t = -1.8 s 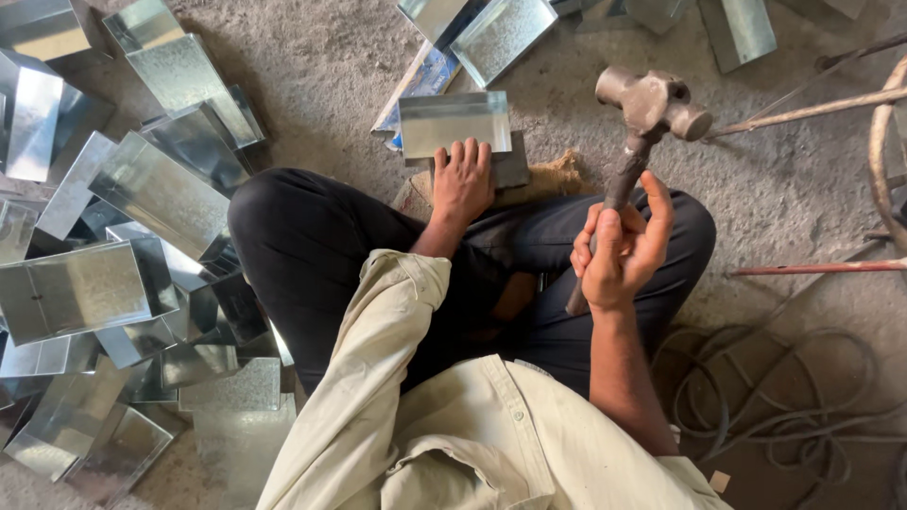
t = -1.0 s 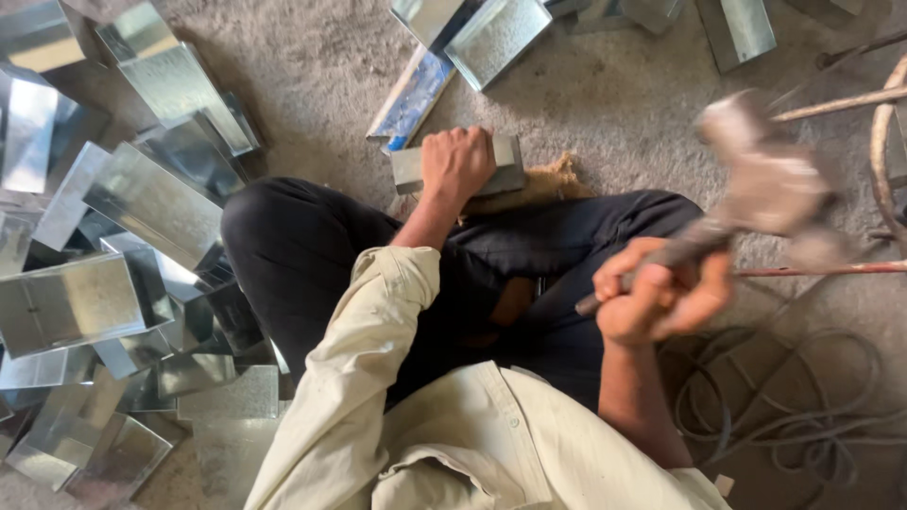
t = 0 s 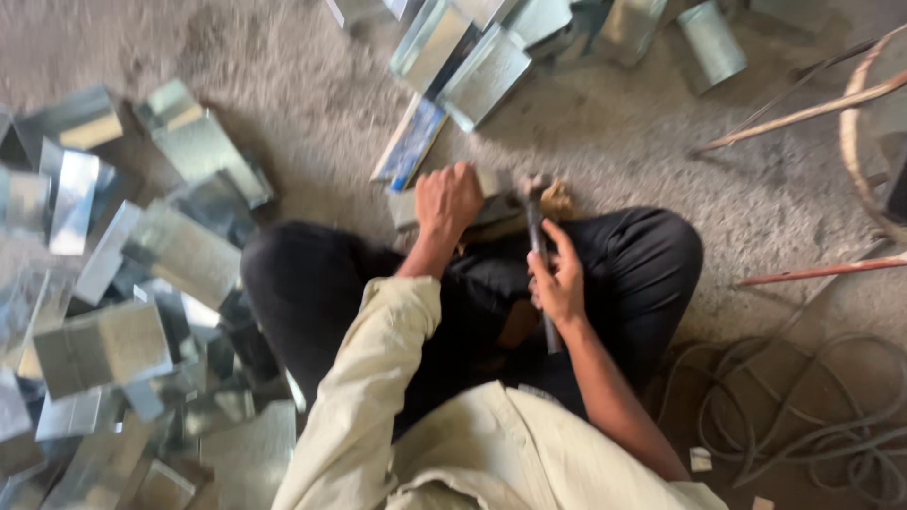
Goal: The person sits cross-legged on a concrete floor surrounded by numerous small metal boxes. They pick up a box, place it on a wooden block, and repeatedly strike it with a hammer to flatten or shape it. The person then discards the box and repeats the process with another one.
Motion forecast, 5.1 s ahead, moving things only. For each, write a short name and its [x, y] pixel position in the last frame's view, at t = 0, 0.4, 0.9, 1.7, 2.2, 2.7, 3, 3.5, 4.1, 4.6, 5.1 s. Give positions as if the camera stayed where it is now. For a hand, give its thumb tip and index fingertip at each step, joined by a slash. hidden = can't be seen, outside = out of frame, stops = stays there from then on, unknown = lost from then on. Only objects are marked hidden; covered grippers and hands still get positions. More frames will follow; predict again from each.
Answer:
ball-peen hammer: [539, 244] [534, 253] [540, 248] [530, 245] [516, 246] [502, 228] [505, 230] [523, 224] [538, 199] [534, 198] [543, 177]
open sheet-metal box: [445, 200] [468, 205] [460, 217] hidden hidden hidden hidden hidden hidden hidden hidden
open sheet-metal box: [184, 255] [184, 255] [184, 255] [184, 255] [182, 165] [422, 212] [438, 210] [433, 201] [433, 190] [434, 187] [482, 177]
left hand: [473, 167]/[464, 184] [468, 187]/[461, 156] [430, 207]/[425, 189] [185, 170]/[135, 157] [196, 185]/[183, 177] [463, 228]/[457, 221] [429, 188]/[443, 166] [444, 179]/[456, 160] [453, 173]/[453, 166] [453, 174]/[454, 163] [461, 190]/[453, 164]
right hand: [532, 258]/[544, 225] [519, 263]/[535, 229] [522, 259]/[545, 226] [510, 259]/[533, 227] [499, 253]/[514, 229] [489, 247]/[509, 212] [493, 242]/[512, 207] [515, 238]/[529, 203] [534, 219]/[544, 181] [527, 218]/[537, 179] [529, 232]/[553, 175]

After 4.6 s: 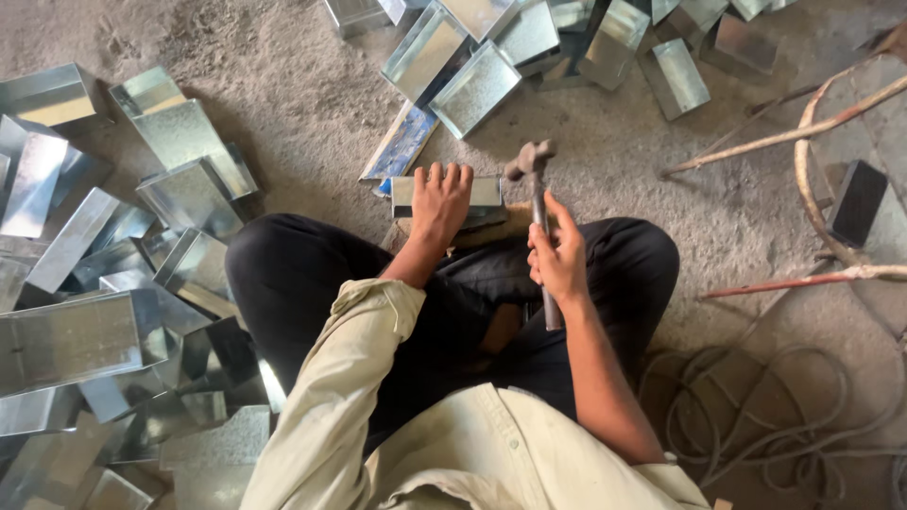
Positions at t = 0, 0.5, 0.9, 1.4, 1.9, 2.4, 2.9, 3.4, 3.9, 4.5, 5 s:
ball-peen hammer: [540, 215] [568, 193] [506, 212] [581, 197] [549, 212] [523, 219] [524, 255] [522, 237] [520, 244] [530, 222] [556, 237]
open sheet-metal box: [446, 198] [492, 192] [491, 194] [452, 207] [450, 206] [448, 207] [446, 212] [439, 183] [435, 185] [433, 175] [441, 209]
left hand: [459, 189]/[461, 178] [464, 205]/[459, 180] [468, 209]/[461, 182] [461, 189]/[462, 176] [456, 192]/[457, 178] [452, 195]/[454, 182] [449, 187]/[448, 168] [472, 213]/[459, 197] [465, 211]/[453, 197] [468, 211]/[453, 199] [467, 179]/[447, 204]
right hand: [533, 233]/[542, 198] [551, 244]/[578, 191] [506, 239]/[514, 190] [569, 230]/[596, 186] [540, 229]/[555, 197] [527, 228]/[535, 197] [519, 257]/[533, 227] [521, 234]/[515, 237] [519, 240]/[521, 239] [525, 244]/[539, 228] [544, 256]/[551, 240]

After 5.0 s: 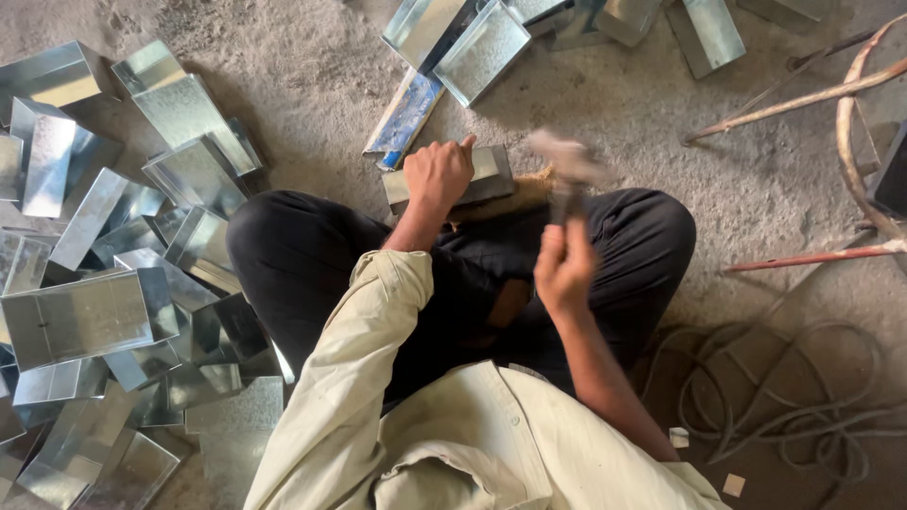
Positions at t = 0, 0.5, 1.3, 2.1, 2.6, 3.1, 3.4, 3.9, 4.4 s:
ball-peen hammer: [563, 205] [542, 208] [486, 222] [550, 260] [517, 207] [528, 217] [675, 179] [572, 197] [595, 169]
open sheet-metal box: [444, 177] [442, 180] [479, 141] [424, 174] [422, 188] [437, 163] [447, 168] [444, 178] [501, 147]
left hand: [472, 144]/[451, 171] [470, 138]/[450, 169] [434, 145]/[454, 166] [462, 164]/[468, 144] [447, 164]/[453, 141] [458, 159]/[471, 134] [474, 165]/[476, 153] [469, 165]/[470, 155] [475, 167]/[464, 140]
right hand: [549, 226]/[557, 209] [536, 230]/[544, 211] [502, 250]/[509, 223] [545, 282]/[555, 250] [510, 222]/[520, 198] [525, 223]/[536, 203] [633, 224]/[668, 206] [565, 219]/[578, 191] [571, 227]/[607, 197]

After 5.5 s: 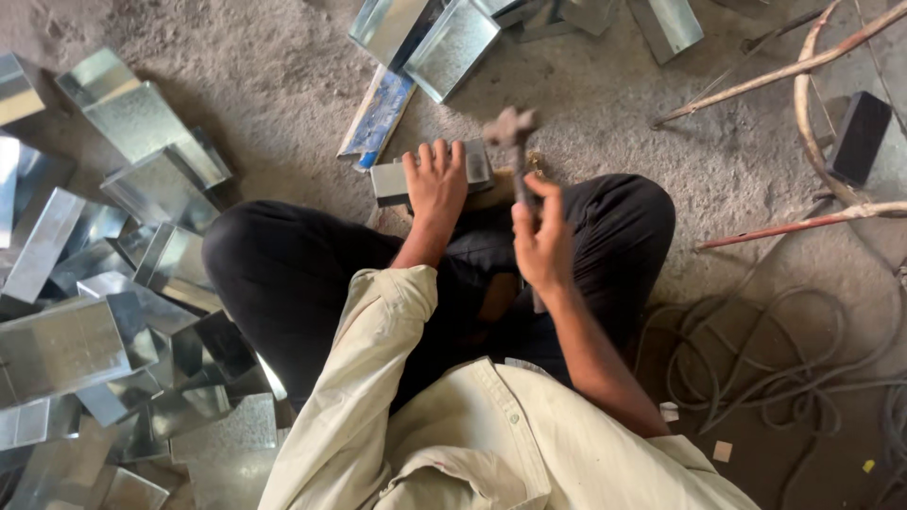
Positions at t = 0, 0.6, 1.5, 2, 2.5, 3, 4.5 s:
ball-peen hammer: [522, 188] [540, 215] [546, 220] [543, 233] [536, 245] [529, 220] [481, 214]
open sheet-metal box: [431, 174] [424, 170] [430, 189] [428, 181] [434, 182] [461, 151] [418, 169]
left hand: [453, 161]/[452, 150] [470, 191]/[456, 178] [466, 168]/[440, 180] [459, 154]/[438, 180] [460, 150]/[444, 176] [414, 152]/[429, 175] [422, 161]/[408, 139]
right hand: [520, 204]/[531, 179] [530, 213]/[545, 196] [538, 244]/[561, 208] [534, 252]/[550, 213] [529, 266]/[539, 231] [519, 263]/[546, 231] [465, 218]/[486, 195]

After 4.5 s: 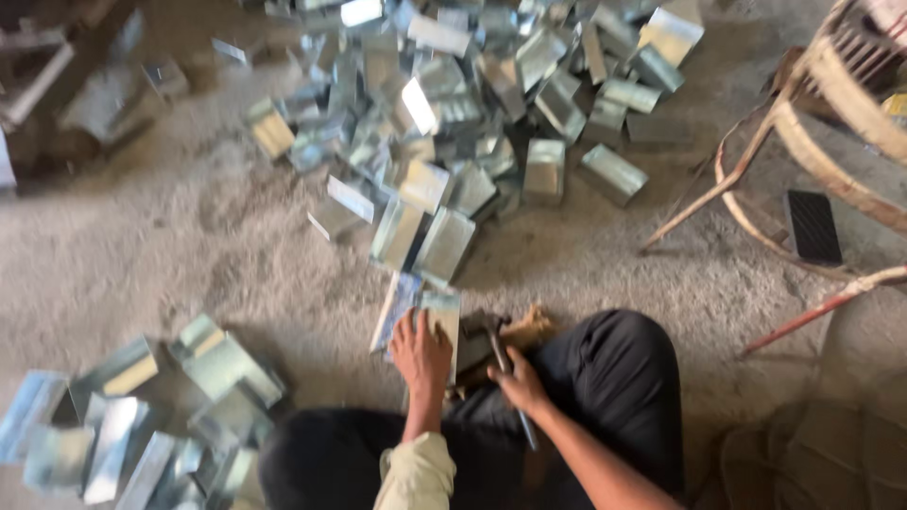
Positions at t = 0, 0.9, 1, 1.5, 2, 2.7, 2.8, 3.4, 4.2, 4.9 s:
ball-peen hammer: [506, 366] [502, 370] [498, 371] [504, 373] [524, 357] [510, 351] [513, 350] [507, 335] [542, 293] [546, 291]
open sheet-metal box: outside outside outside outside outside [275, 335] [354, 298] [450, 331] [402, 291] [436, 317]
left hand: [439, 326]/[426, 311] [420, 340]/[413, 329] [413, 340]/[405, 325] [398, 168]/[396, 144] [219, 473]/[204, 465] [288, 375]/[264, 356] [343, 347]/[352, 317] [446, 313]/[441, 284] [421, 277]/[421, 263] [452, 305]/[449, 298]
right hand: [491, 370]/[509, 347] [481, 372]/[504, 344] [483, 373]/[502, 347] [488, 383]/[505, 356] [499, 365]/[511, 356] [503, 360]/[509, 355] [506, 356]/[509, 348] [501, 356]/[511, 319] [535, 334]/[551, 291] [536, 343]/[552, 297]

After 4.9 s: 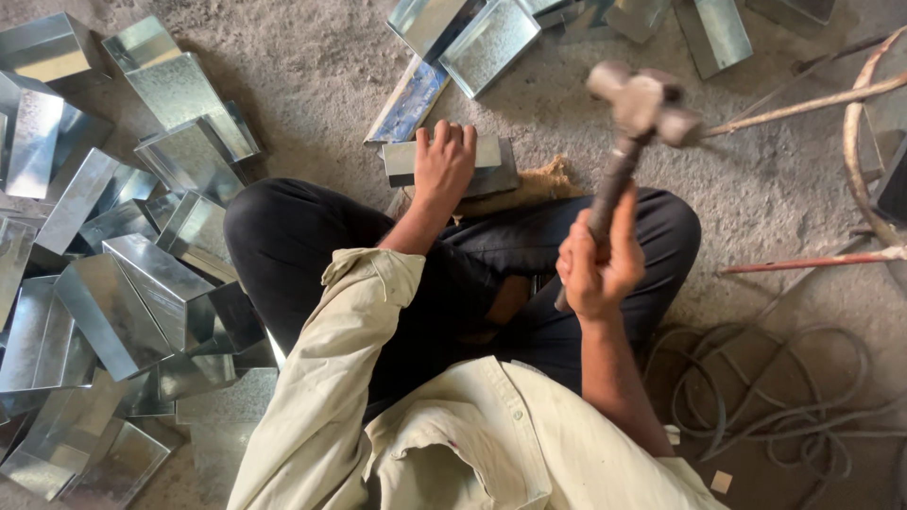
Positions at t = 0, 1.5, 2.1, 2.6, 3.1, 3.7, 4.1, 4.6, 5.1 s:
ball-peen hammer: [618, 173] [518, 161] [530, 182] [545, 204] [570, 216] [561, 214] [612, 243] [564, 257] [511, 235]
open sheet-metal box: [442, 159] [485, 151] [455, 165] [455, 171] [456, 163] [442, 165] [447, 178] [455, 180] [495, 148]
left hand: [464, 147]/[462, 137] [476, 166]/[465, 132] [470, 151]/[467, 134] [473, 155]/[474, 147] [478, 201]/[471, 183] [479, 176]/[465, 171] [483, 149]/[464, 173] [472, 139]/[467, 168] [450, 142]/[458, 165]
right hand: [578, 230]/[625, 183] [515, 204]/[522, 156] [531, 219]/[541, 172] [538, 222]/[548, 185] [559, 256]/[584, 217] [556, 246]/[575, 207] [579, 256]/[622, 236] [553, 285]/[575, 248] [506, 257]/[522, 212]

